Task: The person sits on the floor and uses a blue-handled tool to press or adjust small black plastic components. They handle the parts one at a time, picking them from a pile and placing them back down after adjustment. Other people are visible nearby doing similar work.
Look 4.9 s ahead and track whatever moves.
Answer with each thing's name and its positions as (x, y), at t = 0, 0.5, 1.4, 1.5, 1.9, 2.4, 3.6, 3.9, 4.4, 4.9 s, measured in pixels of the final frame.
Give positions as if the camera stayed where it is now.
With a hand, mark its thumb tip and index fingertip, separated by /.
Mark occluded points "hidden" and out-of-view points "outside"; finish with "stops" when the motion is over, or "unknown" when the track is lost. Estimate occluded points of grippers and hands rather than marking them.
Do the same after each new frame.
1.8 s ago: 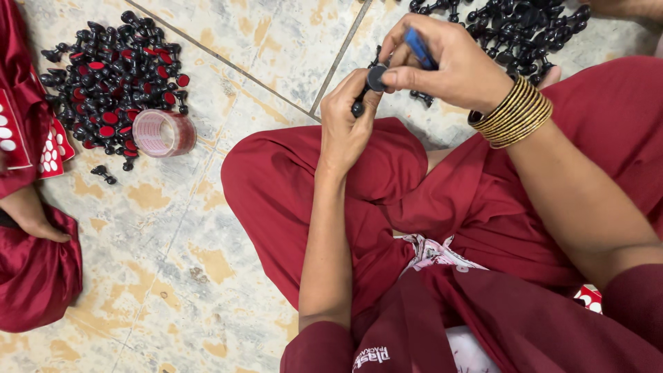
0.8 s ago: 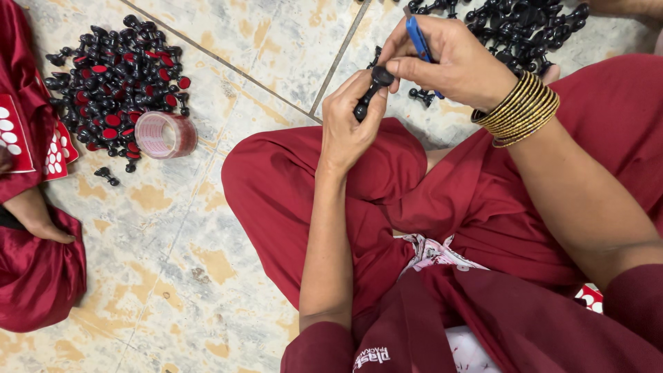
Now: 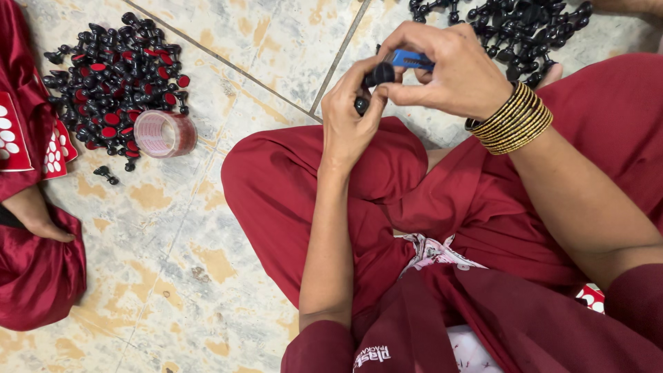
blue-handled craft knife: (412, 60) (423, 45) (409, 61) (410, 62) (408, 74) (413, 77) (408, 53) (370, 83) (384, 82) (404, 52)
black plastic chess piece: (378, 76) (380, 83) (381, 83) (381, 83) (379, 85) (380, 83) (370, 90) hidden hidden hidden
handful of black chess pieces: (362, 105) (355, 108) (355, 109) (355, 109) (355, 111) (355, 109) (363, 124) (343, 116) (346, 128) (344, 95)
left hand: (378, 89)/(377, 64) (382, 85)/(380, 70) (384, 85)/(381, 76) (383, 86)/(381, 76) (379, 90)/(379, 78) (381, 89)/(380, 76) (361, 80)/(375, 94) (320, 76)/(337, 102) (324, 84)/(344, 102) (369, 74)/(366, 59)
right hand: (382, 91)/(386, 60) (390, 65)/(386, 62) (390, 102)/(418, 63) (391, 103)/(420, 65) (391, 105)/(417, 71) (390, 104)/(416, 69) (382, 67)/(377, 72) (379, 84)/(372, 74) (388, 85)/(392, 71) (379, 80)/(390, 37)

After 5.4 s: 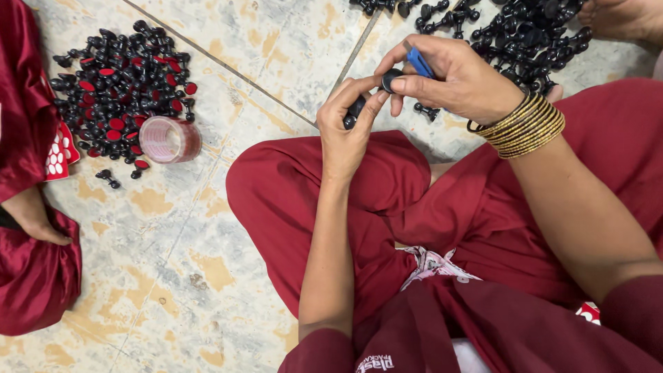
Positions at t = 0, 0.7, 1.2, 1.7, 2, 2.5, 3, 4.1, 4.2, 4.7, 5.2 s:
blue-handled craft knife: (421, 65) (429, 89) (423, 96) (394, 102) (390, 101) (387, 97) (397, 102) (390, 114) stops
handful of black chess pieces: (352, 113) (365, 129) (363, 133) (363, 135) (360, 137) (358, 132) (354, 134) (347, 139) stops
black plastic chess piece: (391, 82) (395, 105) (393, 111) (370, 114) (365, 111) (365, 105) (364, 113) (367, 118) stops
left hand: (383, 93)/(379, 80) (383, 101)/(395, 101) (374, 97)/(393, 105) (345, 93)/(371, 99) (337, 93)/(364, 105) (342, 94)/(367, 113) (339, 100)/(359, 116) (342, 103)/(359, 121) (341, 105)/(359, 122) stops
right hand: (397, 85)/(384, 70) (403, 101)/(394, 93) (403, 97)/(390, 101) (379, 132)/(375, 99) (368, 139)/(393, 107) (380, 109)/(397, 108) (380, 137)/(399, 108) (369, 134)/(390, 116) (369, 135)/(391, 121) (366, 143)/(398, 123) (367, 143)/(397, 122)

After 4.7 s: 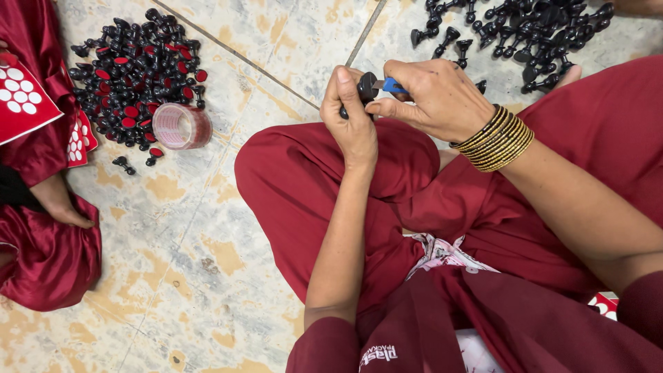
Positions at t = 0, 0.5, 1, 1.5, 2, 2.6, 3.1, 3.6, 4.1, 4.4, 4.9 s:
blue-handled craft knife: (395, 86) (395, 85) (395, 86) (394, 99) (397, 97) (420, 73) (422, 73) (417, 62) (419, 65) (410, 73) (404, 74)
handful of black chess pieces: (348, 111) (351, 113) (350, 115) (349, 116) (351, 116) (368, 111) (386, 118) (380, 112) (379, 112) (382, 114) (354, 108)
black plastic chess piece: (367, 88) (370, 89) (370, 91) (370, 90) (372, 91) (375, 89) (377, 89) (381, 83) (385, 84) (384, 87) (370, 90)
left hand: (342, 73)/(364, 92) (345, 74)/(365, 94) (345, 76)/(365, 94) (345, 77)/(366, 95) (346, 78)/(366, 98) (349, 66)/(373, 90) (357, 66)/(384, 85) (358, 63)/(386, 71) (361, 62)/(388, 66) (362, 64)/(390, 78) (346, 65)/(373, 89)
right hand: (370, 110)/(403, 90) (370, 109)/(402, 90) (370, 112)/(404, 97) (369, 111)/(402, 107) (370, 115)/(401, 101) (383, 87)/(381, 77) (384, 81)/(385, 80) (384, 82)/(375, 76) (385, 85)/(376, 77) (379, 102)/(379, 84) (381, 114)/(402, 76)

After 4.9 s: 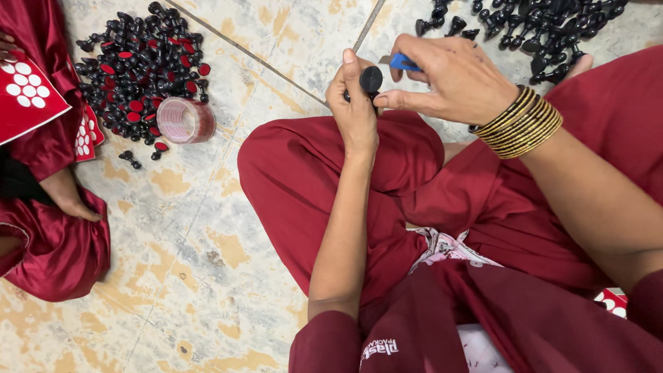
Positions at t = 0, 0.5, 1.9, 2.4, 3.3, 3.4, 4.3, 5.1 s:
blue-handled craft knife: (404, 63) (394, 75) (388, 80) (387, 94) (419, 60) (420, 59) (418, 60) (439, 43)
handful of black chess pieces: (353, 98) (349, 101) (346, 107) (346, 108) (383, 108) (383, 108) (382, 110) (192, 193)
left hand: (345, 55)/(373, 79) (343, 63)/(367, 82) (334, 72)/(364, 88) (334, 71)/(364, 89) (356, 57)/(382, 83) (355, 57)/(383, 81) (362, 56)/(395, 61) (181, 172)/(192, 169)
right hand: (381, 104)/(402, 65) (372, 105)/(405, 79) (365, 108)/(403, 82) (364, 112)/(390, 97) (383, 72)/(386, 72) (386, 64)/(387, 71) (386, 67)/(381, 68) (409, 37)/(412, 33)

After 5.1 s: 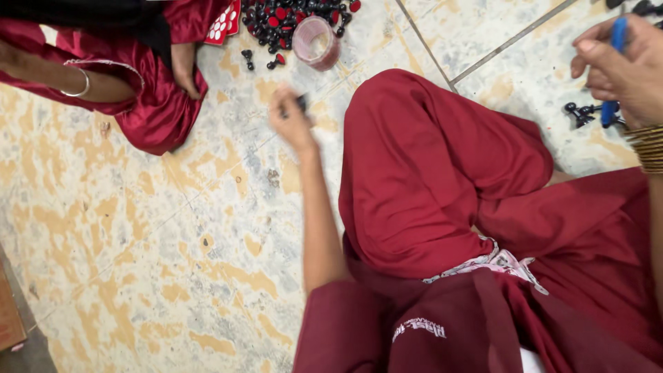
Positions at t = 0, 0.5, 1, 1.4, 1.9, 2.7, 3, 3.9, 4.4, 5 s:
blue-handled craft knife: (614, 62) outside (575, 69) (625, 58) (614, 56) (601, 77) (585, 72) (571, 76) (541, 99) outside
handful of black chess pieces: (295, 105) (302, 126) (311, 158) hidden hidden hidden hidden hidden hidden hidden
black plastic chess piece: hidden hidden hidden (569, 61) (514, 71) (540, 80) (537, 80) (524, 84) (519, 84) (492, 34)
left hand: (287, 86)/(296, 88) (275, 106)/(234, 115) (536, 21)/outside (557, 80)/(570, 33) (517, 54)/(530, 53) (540, 61)/(539, 72) (526, 57)/(552, 68) (528, 50)/(525, 87) (514, 50)/(514, 83) outside
right hand: (586, 44)/(588, 42) outside (573, 72)/(577, 64) (582, 58)/(573, 55) (575, 75)/(578, 76) (553, 93)/(555, 77) (543, 86)/(553, 62) (532, 109)/(577, 78) (516, 110)/(545, 103) (587, 6)/outside

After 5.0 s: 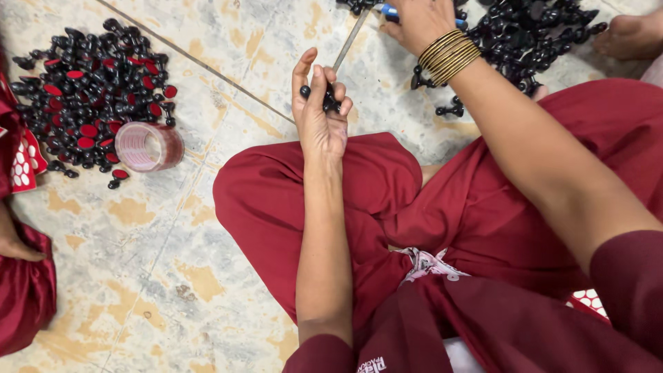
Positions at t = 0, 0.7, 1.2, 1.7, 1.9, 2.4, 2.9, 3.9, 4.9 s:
blue-handled craft knife: (394, 11) (402, 70) (369, 78) (399, 61) (396, 76) (403, 97) (400, 100) (384, 104) (404, 86)
black plastic chess piece: (320, 97) (364, 120) (327, 128) (344, 137) (353, 133) (351, 137) (357, 141) (359, 141) (363, 140)
black plastic chess piece: hidden hidden hidden hidden (382, 87) (360, 113) (372, 117) (362, 107) (369, 105)
left hand: (315, 67)/(316, 63) (344, 84)/(367, 65) (310, 96)/(318, 94) (335, 94)/(340, 91) (360, 102)/(357, 95) (343, 97)/(356, 97) (355, 105)/(368, 100) (343, 96)/(362, 101) (348, 96)/(369, 91)
right hand: (385, 28)/(390, 4) (367, 85)/(362, 80) (356, 85)/(352, 79) (393, 67)/(395, 50) (386, 100)/(390, 82) (381, 120)/(371, 92) (374, 128)/(366, 116) (364, 129)/(394, 106) (376, 107)/(370, 94)

